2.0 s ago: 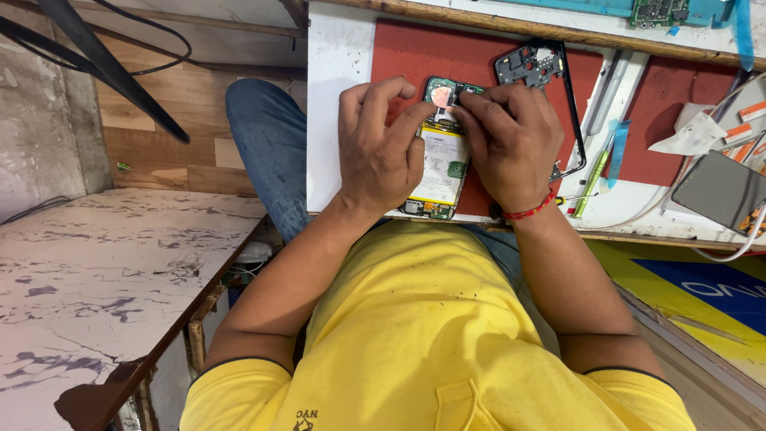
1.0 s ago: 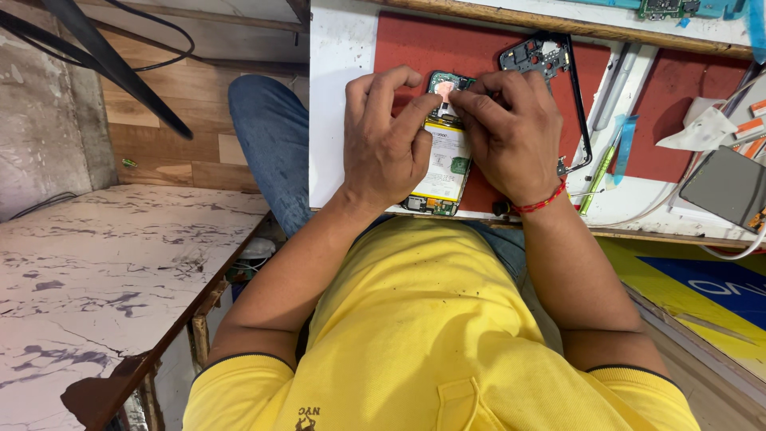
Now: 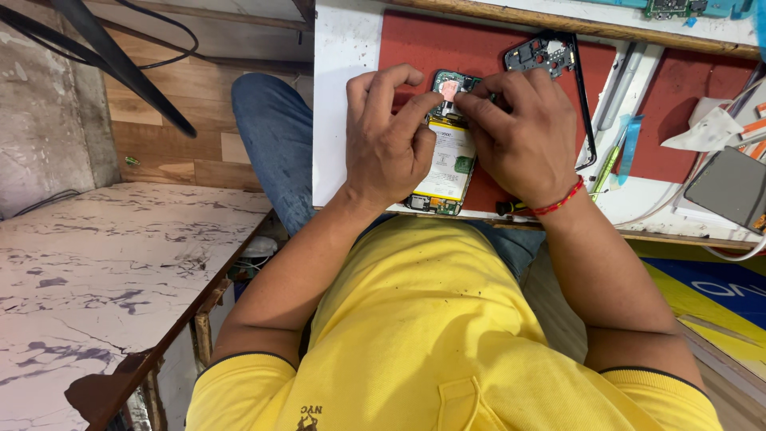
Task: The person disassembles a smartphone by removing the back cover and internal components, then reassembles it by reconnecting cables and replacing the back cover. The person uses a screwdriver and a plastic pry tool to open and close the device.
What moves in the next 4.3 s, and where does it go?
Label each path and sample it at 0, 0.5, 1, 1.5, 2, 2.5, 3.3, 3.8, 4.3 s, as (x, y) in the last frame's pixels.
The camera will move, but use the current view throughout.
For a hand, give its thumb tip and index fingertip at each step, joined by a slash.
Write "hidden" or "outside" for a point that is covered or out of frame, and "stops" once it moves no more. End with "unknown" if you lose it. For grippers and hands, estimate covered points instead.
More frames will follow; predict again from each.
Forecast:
left hand: (418, 122)/(438, 95) (419, 122)/(439, 95) (423, 123)/(446, 94) (420, 120)/(439, 93) (420, 122)/(439, 95) (437, 128)/(455, 96) (436, 127)/(457, 98) (438, 125)/(453, 96) (437, 125)/(450, 96)
right hand: (470, 113)/(461, 102) (475, 121)/(462, 96) (485, 103)/(484, 95) (469, 99)/(475, 95) (471, 100)/(477, 96) (487, 96)/(492, 94) (496, 104)/(501, 100) (470, 107)/(473, 101) (473, 107)/(473, 99)

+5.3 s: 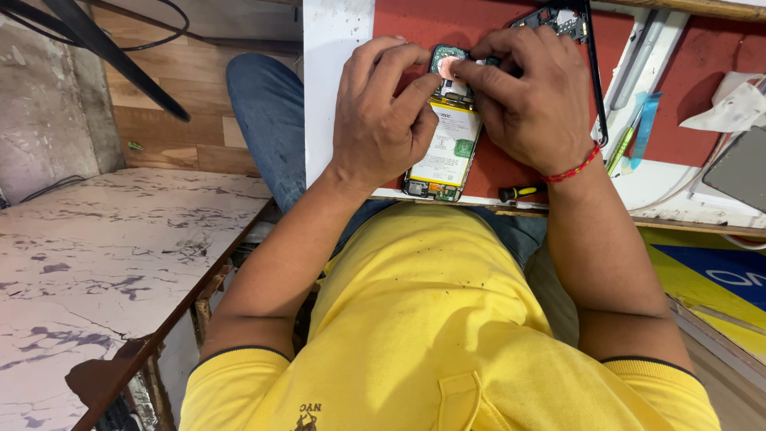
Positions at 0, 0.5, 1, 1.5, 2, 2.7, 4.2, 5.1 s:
left hand: (422, 102)/(436, 78) (419, 102)/(431, 76) (420, 99)/(431, 75) (434, 107)/(456, 65) (442, 110)/(457, 68) (437, 110)/(454, 69) (435, 109)/(452, 70) (404, 83)/(415, 62)
right hand: (485, 86)/(466, 74) (480, 82)/(471, 70) (480, 84)/(457, 73) (495, 76)/(479, 67) (499, 96)/(480, 82) (490, 105)/(473, 90) (496, 98)/(476, 77) (473, 90)/(473, 74)

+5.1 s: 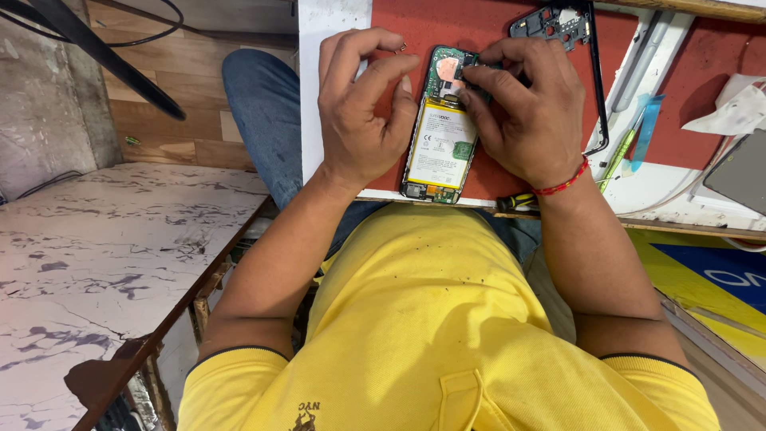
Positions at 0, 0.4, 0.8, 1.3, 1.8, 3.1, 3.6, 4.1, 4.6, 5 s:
black plastic phone midframe: (570, 41) (570, 41) (570, 41) (570, 41) (570, 41) (570, 41) (570, 41) (570, 41) (578, 92) (584, 126)
left hand: (404, 85)/(415, 64) (406, 82)/(415, 67) (406, 84)/(414, 67) (406, 83)/(412, 67) (409, 98)/(418, 78) (424, 110)/(433, 85) (427, 115)/(433, 87) (431, 110)/(437, 89) (432, 118)/(442, 90) (435, 116)/(444, 90)
right hand: (474, 92)/(474, 77) (473, 82)/(473, 75) (470, 83)/(472, 77) (465, 100)/(468, 94) (460, 95)/(461, 88) (450, 91)/(450, 83) (456, 91)/(453, 85) (573, 89)/(585, 79) (532, 149)/(593, 90) (563, 171)/(614, 119)

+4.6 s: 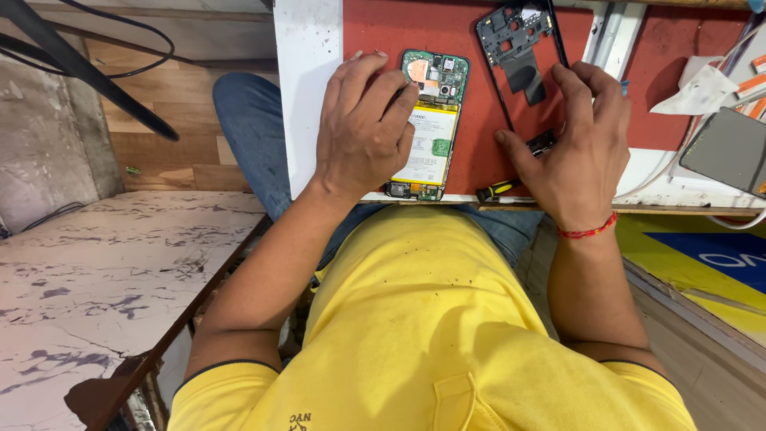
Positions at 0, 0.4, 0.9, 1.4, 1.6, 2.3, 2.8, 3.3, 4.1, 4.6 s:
black plastic phone midframe: (527, 77) (534, 105) (509, 128) (436, 133) (437, 130) (430, 117) (431, 116) (431, 117) (548, 102) (536, 72)
left hand: (407, 117)/(413, 89) (409, 115)/(414, 89) (406, 115)/(415, 90) (408, 118)/(402, 89) (410, 125)/(404, 94) (403, 112)/(403, 74) (405, 110)/(403, 73) (404, 110)/(401, 72) (425, 153)/(419, 131) (399, 114)/(394, 93)
right hand: (507, 140)/(557, 79) (538, 159)/(578, 105) (552, 187)/(512, 137) (469, 169)/(446, 147) (465, 172)/(462, 132) (458, 155)/(476, 89) (456, 156)/(474, 87) (458, 152)/(479, 88) (573, 139)/(586, 94) (485, 120)/(482, 102)

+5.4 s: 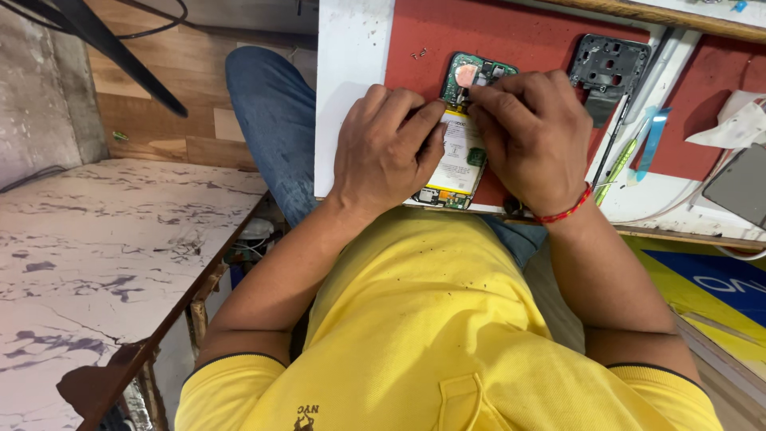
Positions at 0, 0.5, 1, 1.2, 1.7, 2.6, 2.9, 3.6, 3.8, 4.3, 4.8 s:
right hand: (480, 109)/(477, 95) (472, 98)/(471, 89) (466, 100)/(464, 92) (467, 101)/(465, 93) (458, 154)/(452, 129) (453, 147)/(464, 90) (454, 156)/(462, 89) (472, 97)/(481, 91) stops

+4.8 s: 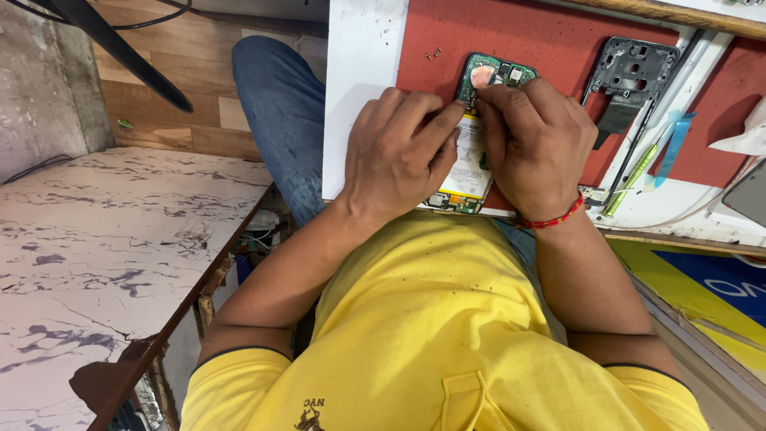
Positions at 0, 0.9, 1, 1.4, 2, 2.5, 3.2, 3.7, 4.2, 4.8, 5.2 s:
black plastic phone midframe: (618, 114) (618, 114) (618, 114) (618, 114) (630, 142) (637, 170) (556, 170) (535, 155) (534, 155) (534, 144) (535, 135)
opened smartphone with exposed battery: (473, 135) (473, 135) (473, 135) (473, 135) (473, 135) (473, 135) (491, 140) (490, 136) (489, 135) (490, 127) (486, 124)
left hand: (455, 134)/(460, 105) (448, 128)/(451, 108) (446, 134)/(453, 108) (457, 139)/(457, 114) (456, 142)/(450, 130) (456, 228)/(462, 170) (464, 222)/(475, 169) (485, 203)/(473, 137) (476, 178)/(473, 140) (471, 173)/(475, 149) (472, 170)/(478, 150)
right hand: (483, 99)/(486, 93) (506, 120)/(515, 112) (506, 122)/(515, 114) (566, 144)/(597, 109) (592, 221)/(600, 190) (587, 241)/(593, 218) (518, 238)/(521, 218) (508, 225)/(510, 204) (502, 221)/(505, 199) (501, 215)/(504, 193) (509, 220)/(497, 203)

